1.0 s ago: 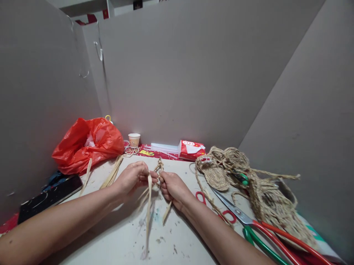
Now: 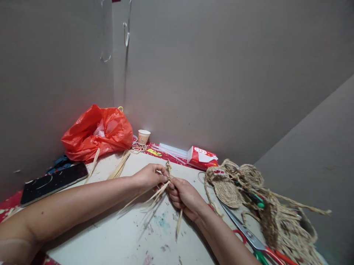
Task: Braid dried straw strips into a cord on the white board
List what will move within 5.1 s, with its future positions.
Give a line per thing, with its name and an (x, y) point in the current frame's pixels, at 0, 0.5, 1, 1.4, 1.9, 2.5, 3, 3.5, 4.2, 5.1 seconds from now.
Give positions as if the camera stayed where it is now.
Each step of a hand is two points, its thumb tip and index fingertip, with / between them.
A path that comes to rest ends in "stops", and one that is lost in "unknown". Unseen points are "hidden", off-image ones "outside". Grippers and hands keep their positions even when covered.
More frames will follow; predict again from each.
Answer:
dried straw strip: (138, 197) (150, 192) hidden hidden hidden hidden hidden hidden hidden hidden
left hand: (171, 180)/(168, 178) (166, 179)/(164, 181) (163, 182)/(163, 186) (165, 188)/(169, 190) (166, 185)/(168, 187) (167, 184)/(167, 187) (169, 182)/(162, 183) (170, 186)/(166, 189) (168, 189)/(162, 191) (166, 189)/(163, 191)
right hand: (167, 175)/(173, 188) (166, 179)/(172, 189) (163, 183)/(167, 192) (165, 180)/(176, 191) (165, 177)/(170, 187) (164, 181)/(170, 193) (166, 181)/(171, 191) (170, 186)/(174, 195) (164, 200)/(165, 208) (164, 184)/(174, 194)

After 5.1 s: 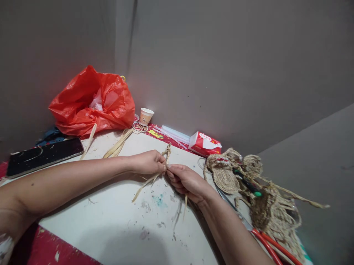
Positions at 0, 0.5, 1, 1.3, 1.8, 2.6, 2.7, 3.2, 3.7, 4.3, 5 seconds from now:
braided straw cord: (166, 160) (166, 161) (170, 149) (167, 159) (166, 160) (164, 162) (164, 162) (164, 163) (166, 162) (170, 158) (169, 158)
left hand: (166, 171)/(163, 173) (161, 178)/(163, 180) (174, 177)/(173, 180) (169, 168)/(168, 172) (171, 168)/(163, 172) (162, 173)/(160, 175) (162, 174)/(159, 175) (166, 173)/(160, 172) (170, 169)/(165, 172) (171, 170)/(166, 172) (160, 178)/(161, 175)
right hand: (165, 166)/(174, 177) (164, 167)/(175, 180) (169, 162)/(174, 172) (166, 164)/(170, 174) (166, 168)/(169, 177) (168, 174)/(175, 180) (166, 172)/(173, 180) (164, 176)/(164, 182) (181, 158)/(180, 172) (165, 163)/(173, 175) (165, 163)/(172, 177)

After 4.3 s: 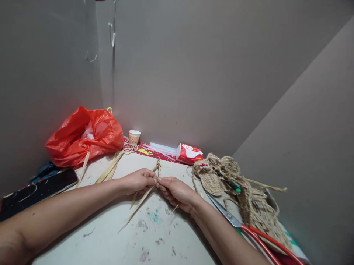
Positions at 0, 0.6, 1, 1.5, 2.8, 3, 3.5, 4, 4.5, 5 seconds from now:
left hand: (161, 185)/(158, 187) (153, 194)/(155, 191) (164, 199)/(159, 207) (158, 183)/(155, 190) (160, 188)/(155, 190) (161, 185)/(155, 189) (163, 186)/(157, 191) (154, 185)/(153, 192) (156, 218)/(158, 218) (158, 184)/(160, 190)
right hand: (156, 178)/(165, 189) (156, 179)/(164, 191) (158, 174)/(163, 185) (155, 184)/(159, 192) (151, 200)/(150, 207) (156, 183)/(161, 197) (155, 181)/(162, 193) (155, 183)/(163, 193) (154, 181)/(158, 191) (156, 180)/(160, 189)

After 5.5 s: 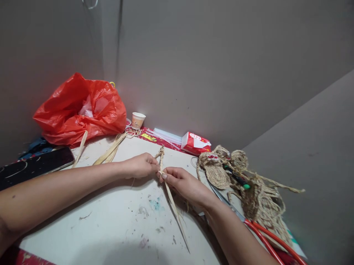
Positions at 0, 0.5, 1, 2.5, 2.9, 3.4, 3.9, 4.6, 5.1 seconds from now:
dried straw strip: (81, 149) (81, 149) (81, 149) (81, 149) (81, 149) (61, 151) (109, 180) (144, 196) (141, 206)
left hand: (162, 171)/(162, 181) (161, 174)/(156, 177) (164, 175)/(158, 177) (120, 140)/(116, 140) (104, 134)/(100, 135) (87, 136)/(83, 140) (137, 160)/(133, 160) (167, 167)/(161, 170) (159, 170)/(158, 173)
right hand: (160, 176)/(162, 183) (164, 176)/(169, 187) (158, 191)/(160, 201) (161, 168)/(172, 180) (160, 170)/(170, 180) (160, 170)/(170, 181) stops

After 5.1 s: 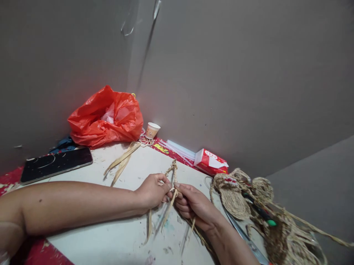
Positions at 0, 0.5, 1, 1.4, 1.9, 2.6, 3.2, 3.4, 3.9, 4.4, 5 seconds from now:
left hand: (172, 184)/(170, 187) (175, 184)/(173, 186) (174, 185)/(172, 189) (172, 185)/(166, 189) (169, 183)/(167, 186) (169, 195)/(172, 187) (170, 184)/(173, 175) (171, 191)/(174, 191) (172, 194)/(165, 196) (167, 190)/(169, 200) (174, 187)/(171, 198)
right hand: (174, 183)/(180, 197) (173, 183)/(181, 198) (174, 182)/(182, 197) (174, 182)/(182, 198) (170, 184)/(180, 200) (168, 184)/(178, 200) (170, 184)/(180, 197) (167, 185)/(177, 200) (169, 189)/(179, 202) (169, 189)/(170, 200) (171, 189)/(174, 200)

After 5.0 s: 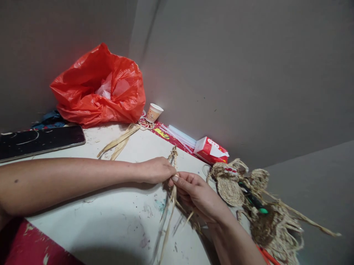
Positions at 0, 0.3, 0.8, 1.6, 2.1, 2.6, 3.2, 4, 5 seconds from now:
left hand: (174, 174)/(170, 185) (175, 175)/(172, 183) (174, 176)/(171, 184) (173, 179)/(170, 185) (176, 180)/(173, 186) (185, 176)/(174, 179) (169, 172)/(164, 180) (180, 177)/(180, 176) (176, 178)/(169, 180)
right hand: (171, 176)/(173, 187) (174, 176)/(174, 186) (171, 178)/(172, 189) (176, 179)/(179, 193) (161, 206)/(161, 215) (175, 165)/(174, 181) (172, 170)/(177, 185) (177, 168)/(180, 181) (174, 179)/(176, 192)

